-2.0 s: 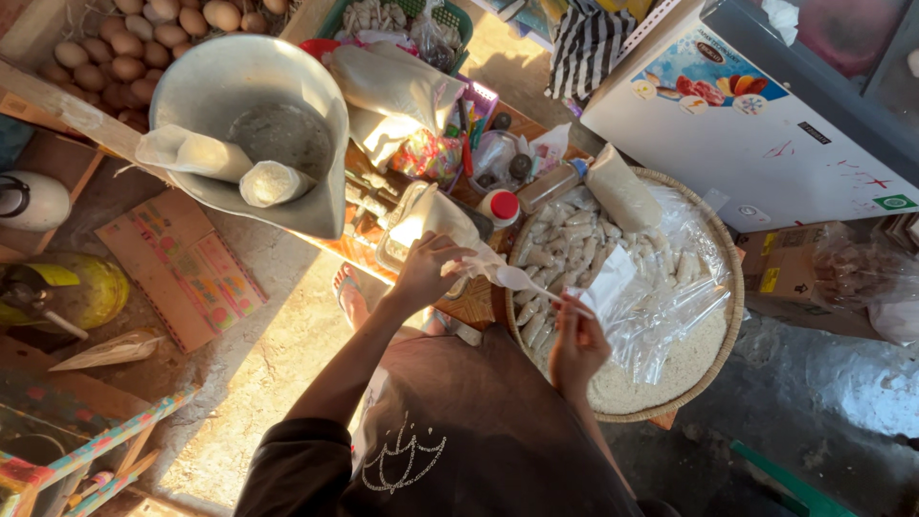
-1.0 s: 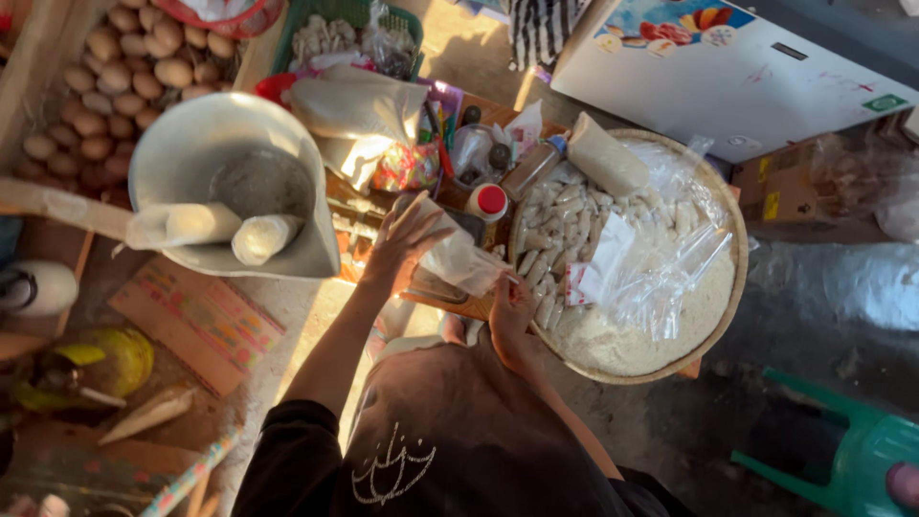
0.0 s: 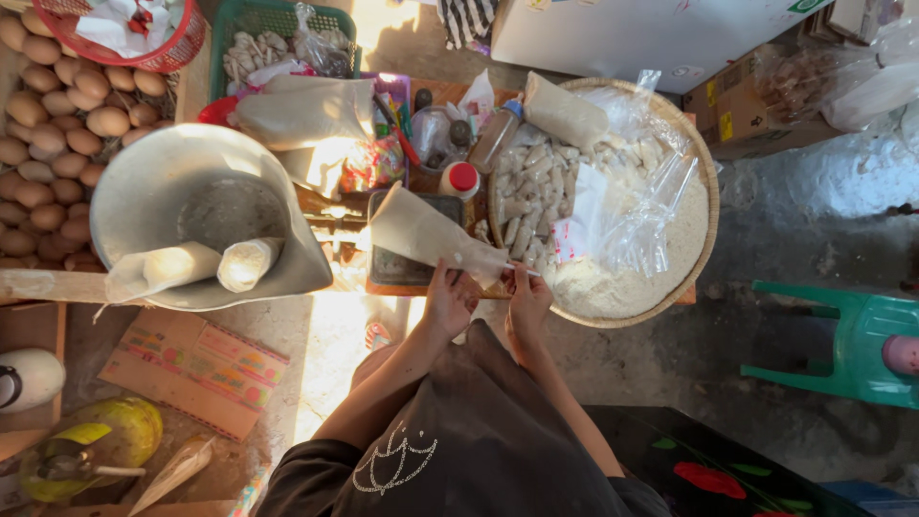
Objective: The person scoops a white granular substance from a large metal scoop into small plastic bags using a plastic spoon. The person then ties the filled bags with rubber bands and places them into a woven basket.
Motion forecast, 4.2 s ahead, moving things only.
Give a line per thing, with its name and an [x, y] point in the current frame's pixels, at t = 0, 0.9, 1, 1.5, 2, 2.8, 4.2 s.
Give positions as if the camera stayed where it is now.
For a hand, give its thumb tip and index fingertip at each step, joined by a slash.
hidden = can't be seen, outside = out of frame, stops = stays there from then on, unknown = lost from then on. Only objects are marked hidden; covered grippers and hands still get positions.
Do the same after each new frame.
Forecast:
white plastic spoon: [497, 261] [504, 261] [504, 262] [514, 270] [531, 279] [489, 231] [559, 270]
left hand: [441, 259]/[461, 262] [446, 263]/[467, 265] [450, 263]/[470, 265] [443, 266]/[466, 273] [443, 268]/[470, 273] [356, 313]/[347, 294] [412, 307]/[411, 286]
right hand: [522, 266]/[511, 264] [526, 262]/[516, 262] [526, 264]/[516, 264] [541, 273]/[533, 274] [559, 284]/[551, 283] [532, 225]/[523, 230] [596, 276]/[589, 272]

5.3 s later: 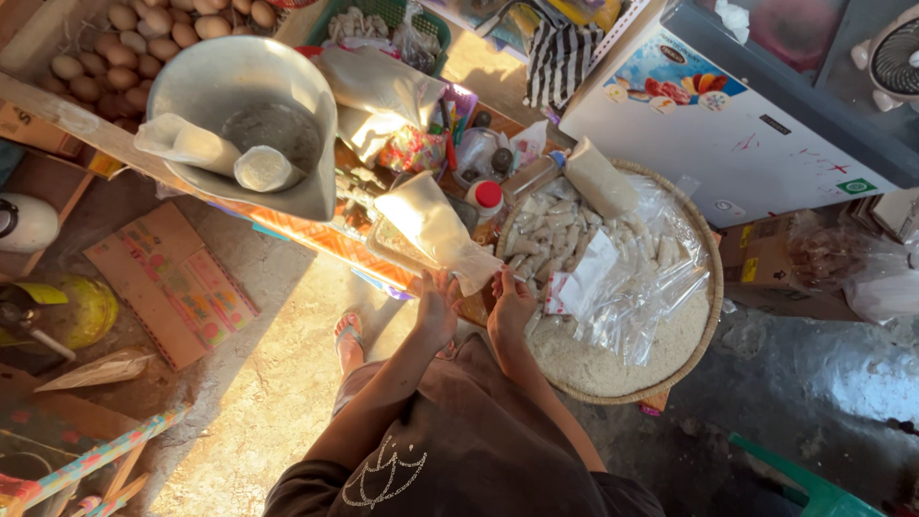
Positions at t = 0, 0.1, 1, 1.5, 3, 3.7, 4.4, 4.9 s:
white plastic spoon: [497, 269] [498, 269] [508, 283] [528, 303] [202, 162] [130, 142] [542, 263] [483, 278]
left hand: [421, 269]/[438, 265] [422, 274]/[440, 269] [434, 286]/[467, 287] [443, 292]/[477, 293] [13, 257]/[70, 209] [32, 223]/[95, 184] [255, 237]/[273, 213] [394, 244]/[403, 238]
right hand: [509, 268]/[502, 267] [512, 269]/[504, 267] [533, 291]/[526, 287] [556, 313]/[548, 311] [239, 153]/[236, 149] [132, 141]/[130, 134] [567, 271]/[549, 291] [494, 281]/[492, 274]

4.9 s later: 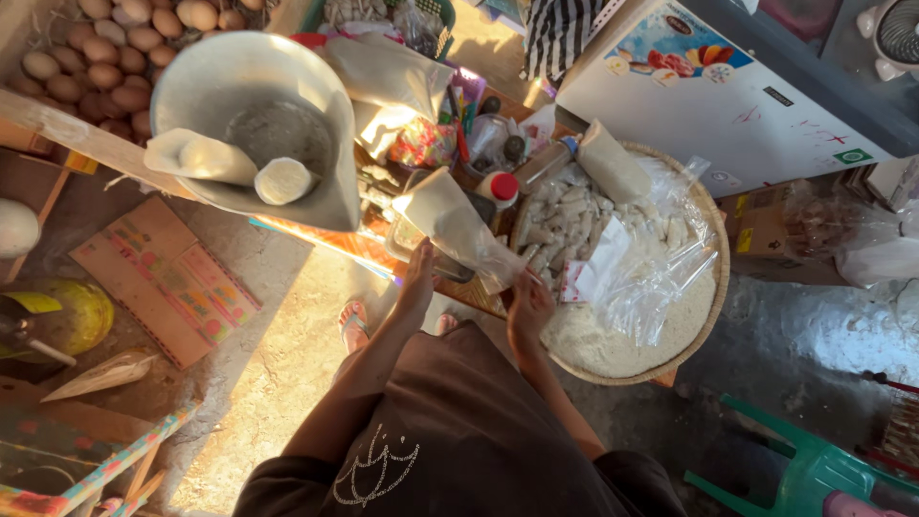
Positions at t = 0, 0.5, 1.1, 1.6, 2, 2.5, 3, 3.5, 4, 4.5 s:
white plastic spoon: [514, 273] [494, 255] [517, 258] [522, 271] [531, 280] [536, 280] [543, 285] [550, 307] [515, 308] [388, 233]
left hand: [426, 247]/[429, 238] [433, 240]/[438, 233] [432, 266]/[445, 257] [456, 287]/[491, 291] [470, 287]/[510, 290] [471, 288]/[511, 288] [473, 289]/[515, 284] [471, 298]/[506, 295] [422, 313]/[471, 294] [269, 316]/[328, 281]
right hand: [525, 276]/[522, 268] [496, 255]/[493, 247] [531, 261]/[523, 257] [544, 278]/[538, 274] [553, 287]/[546, 282] [558, 286]/[550, 281] [568, 293]/[561, 288] [582, 315]/[572, 311] [557, 309]/[546, 306] [434, 229]/[427, 225]

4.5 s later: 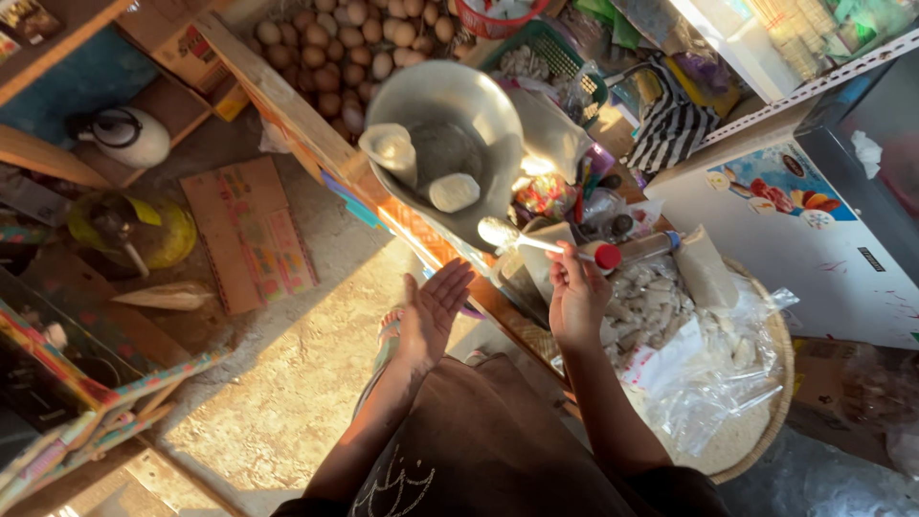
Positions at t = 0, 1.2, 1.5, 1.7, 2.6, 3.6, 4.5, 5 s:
white plastic spoon: [528, 241] [431, 180] [440, 183] [495, 185] [586, 302] [575, 296] [581, 311] [584, 314]
left hand: [405, 273]/[457, 263] [349, 213]/[408, 205] [347, 216]/[404, 206] [365, 221]/[417, 212] [510, 250]/[529, 248] [493, 280]/[514, 279] [510, 307]/[535, 312] [514, 317]/[540, 322]
right hand: [571, 251]/[564, 246] [447, 198]/[441, 183] [452, 201]/[448, 190] [518, 195]/[518, 190] [589, 320]/[591, 311] [581, 301]/[575, 296] [598, 323]/[592, 317] [600, 326]/[594, 320]

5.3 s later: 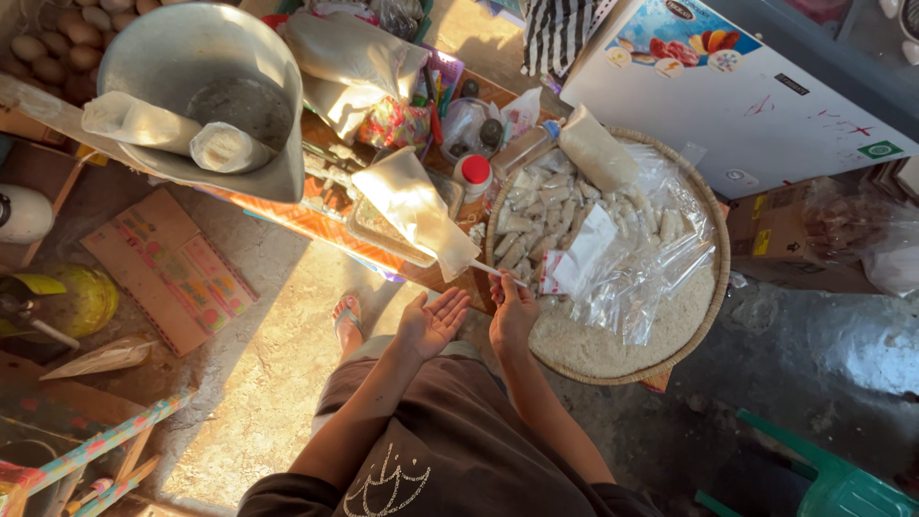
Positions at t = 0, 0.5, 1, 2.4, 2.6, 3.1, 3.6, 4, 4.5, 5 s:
white plastic spoon: [485, 269] [494, 279] [503, 290] [163, 147] [167, 147] outside [503, 257] [478, 277] [452, 243] [440, 243]
left hand: [424, 291]/[457, 289] [426, 285]/[463, 282] [422, 289]/[457, 284] [37, 313]/[89, 273] [33, 306]/[87, 267] [32, 290]/[83, 251] [191, 255]/[240, 234] [377, 247]/[388, 237] [380, 234]/[400, 231] [388, 236]/[409, 231]
right hand: [510, 275]/[503, 270] [519, 288]/[513, 284] [534, 304]/[528, 298] [197, 129]/[198, 128] [197, 126]/[199, 125] [23, 169]/[3, 163] [541, 264]/[528, 272] [495, 290]/[494, 283] [458, 249]/[460, 237] [456, 247]/[451, 244]

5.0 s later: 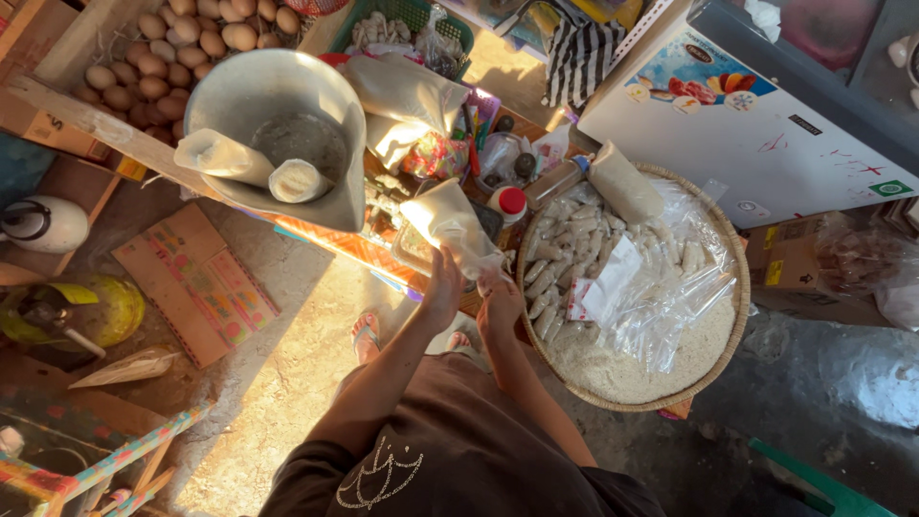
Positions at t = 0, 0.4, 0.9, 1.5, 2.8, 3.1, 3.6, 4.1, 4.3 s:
white plastic spoon: [481, 258] [499, 270] [514, 284] [503, 292] [536, 328] [549, 316] [356, 206] [216, 165] [186, 168]
left hand: [433, 250]/[449, 246] [423, 257]/[437, 251] [435, 280]/[457, 275] [444, 287]/[462, 285] [453, 307]/[488, 311] [413, 305]/[447, 297] [233, 310]/[274, 274] [60, 338]/[118, 287] [44, 339]/[102, 285]
right hand: [497, 263]/[491, 260] [516, 272]/[512, 270] [532, 289]/[527, 285] [518, 296]/[512, 292] [564, 344]/[559, 338] [582, 330]/[575, 327] [400, 202]/[395, 201] [244, 146]/[242, 147] [199, 143]/[201, 143]

